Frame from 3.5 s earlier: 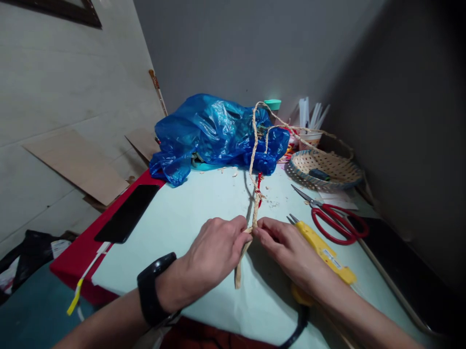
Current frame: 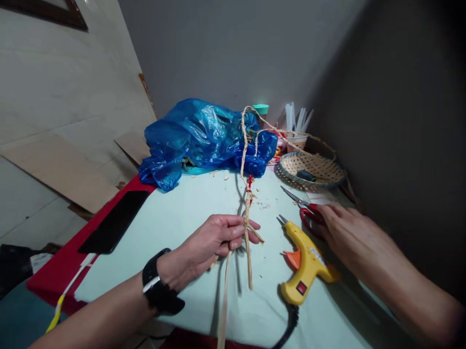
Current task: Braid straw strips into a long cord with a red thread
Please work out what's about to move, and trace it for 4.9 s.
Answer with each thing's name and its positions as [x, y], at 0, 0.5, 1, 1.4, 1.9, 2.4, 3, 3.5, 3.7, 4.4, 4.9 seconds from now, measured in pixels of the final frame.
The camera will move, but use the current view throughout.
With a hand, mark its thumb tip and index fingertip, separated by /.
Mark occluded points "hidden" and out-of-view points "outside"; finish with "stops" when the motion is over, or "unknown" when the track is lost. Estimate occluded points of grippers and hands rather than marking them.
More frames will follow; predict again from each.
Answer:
braided straw cord: [248, 206] [244, 203] [242, 199] [239, 197] [239, 194] [240, 195] [243, 199] [245, 200] [241, 200] [246, 206] [250, 209]
red-handled scissors: [309, 210] [295, 229] [275, 256] [268, 256] [257, 247] [260, 250] [307, 241] [310, 211] stops
left hand: [251, 231]/[260, 229] [248, 229]/[246, 224] [245, 224]/[243, 218] [241, 222]/[242, 212] [244, 222]/[242, 217] [245, 221]/[245, 220] [248, 227]/[248, 224] [245, 233]/[252, 223] [243, 230]/[253, 219] [236, 238]/[237, 235] [267, 281]/[274, 265]

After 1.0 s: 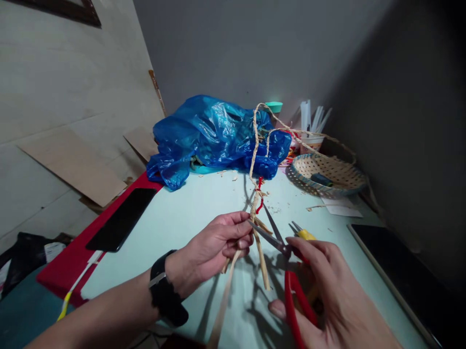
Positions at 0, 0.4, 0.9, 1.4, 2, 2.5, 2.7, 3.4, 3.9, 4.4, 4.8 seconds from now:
braided straw cord: [255, 205] [252, 202] [252, 198] [253, 200] [256, 204] [257, 205] [254, 205] [259, 211] [264, 216] stops
red-handled scissors: [291, 269] [282, 268] [269, 257] [272, 260] [327, 254] [326, 219] stops
left hand: [259, 232]/[256, 225] [253, 229]/[255, 218] [257, 230]/[255, 223] [258, 229]/[258, 227] [261, 235]/[261, 232] [257, 241]/[265, 231] [255, 238]/[266, 227] [248, 246]/[249, 243] [283, 298]/[290, 279] [269, 246]/[269, 258] [261, 253]/[258, 262]
right hand: [277, 297]/[288, 245] [267, 291]/[280, 242] [264, 262]/[263, 232] [273, 271]/[268, 240] [314, 253]/[309, 233] [289, 224]/[283, 218] [252, 235]/[248, 240] [254, 242]/[258, 256] [262, 244]/[266, 251] [267, 245]/[266, 259] [272, 260]/[275, 271]

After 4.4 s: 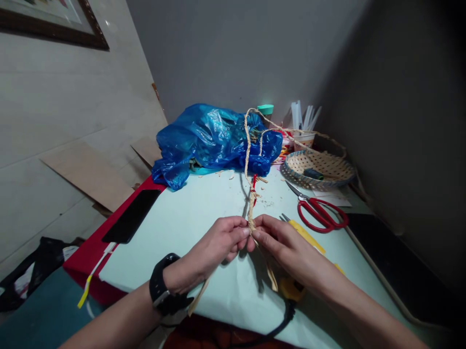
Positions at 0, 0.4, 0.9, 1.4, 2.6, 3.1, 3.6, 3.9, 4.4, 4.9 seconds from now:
left hand: [254, 229]/[256, 240] [250, 237]/[247, 245] [248, 236]/[249, 241] [244, 233]/[245, 236] [255, 232]/[255, 242] [249, 242]/[248, 249] [251, 241]/[246, 244] [250, 239]/[247, 237] [244, 242]/[241, 232] [248, 246]/[246, 244]
right hand: [253, 229]/[253, 241] [260, 243]/[263, 254] [243, 270]/[237, 253] [241, 229]/[247, 249] [252, 233]/[246, 245] [259, 256]/[258, 264] [246, 273]/[239, 253] [259, 253]/[254, 244] [245, 237]/[246, 260] [245, 241]/[249, 262]

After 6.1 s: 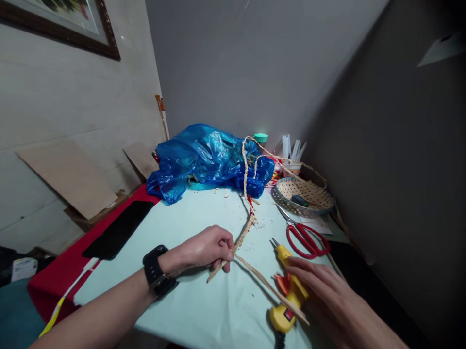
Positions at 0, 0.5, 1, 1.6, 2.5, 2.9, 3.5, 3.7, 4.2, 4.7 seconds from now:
braided straw cord: [250, 219] [241, 217] [240, 215] [241, 216] [243, 208] [247, 208] [250, 197] [251, 196] [253, 193] [255, 192]
yellow hot glue gun: [294, 283] [292, 250] stops
red thread: [250, 205] [250, 205] [250, 205] [250, 205] [236, 219] [241, 217] [241, 218] [244, 216] [249, 200] [249, 199]
left hand: [231, 258]/[231, 258] [222, 264]/[220, 264] [222, 263]/[214, 263] [227, 266]/[216, 263] [246, 210]/[247, 204] [254, 201]/[253, 204] [250, 200]/[248, 200] [252, 200]/[250, 201] [255, 199]/[252, 198] [255, 199]/[252, 198]
right hand: [309, 296]/[286, 268] [316, 257]/[291, 243] [272, 222]/[262, 219] [239, 202]/[240, 205] [242, 197]/[243, 201] [242, 195]/[243, 195] [246, 191]/[248, 191] [247, 190]/[249, 190] [248, 192]/[251, 192] [250, 192]/[253, 191]

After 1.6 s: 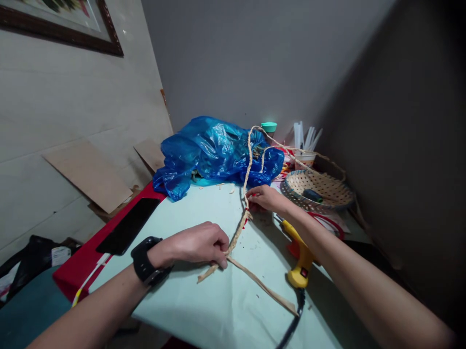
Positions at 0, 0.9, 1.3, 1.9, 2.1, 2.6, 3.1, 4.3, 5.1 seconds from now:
braided straw cord: [246, 213] [249, 205] [253, 204] [256, 193] [258, 192] [260, 188] [262, 187] [264, 184] [266, 185]
red thread: [245, 220] [241, 217] [247, 214] [248, 215] [251, 213] [256, 196] [256, 195] hidden [258, 195]
left hand: [230, 266]/[219, 262] [251, 207]/[253, 201] [260, 197]/[259, 200] [257, 196]/[255, 196] [258, 196]/[257, 197] [262, 195]/[259, 193] [262, 195]/[259, 194] [262, 193]/[257, 191] [260, 195]/[261, 210]
right hand: [244, 198]/[246, 201] [248, 194]/[249, 197] [248, 191]/[249, 191] [253, 187]/[255, 186] [254, 186]/[256, 185] [255, 188]/[258, 187] [257, 187]/[260, 186] [257, 185]/[261, 183] [259, 182]/[261, 180]

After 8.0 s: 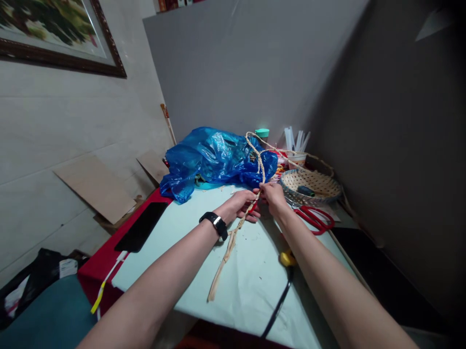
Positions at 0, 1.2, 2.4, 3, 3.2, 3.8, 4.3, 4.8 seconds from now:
braided straw cord: [259, 192] [264, 183] [257, 193] [261, 192] [261, 192] [262, 193] [254, 192] [253, 196]
red thread: [251, 207] [255, 194] [250, 213] [253, 213] [253, 213] [254, 211] [250, 206] [252, 206]
right hand: [258, 180]/[258, 180] [259, 178]/[261, 178] [257, 178]/[256, 179] [261, 176]/[260, 177] [262, 176]/[261, 177] [265, 175]/[263, 175] [268, 188]/[266, 186] [251, 208]/[255, 213]

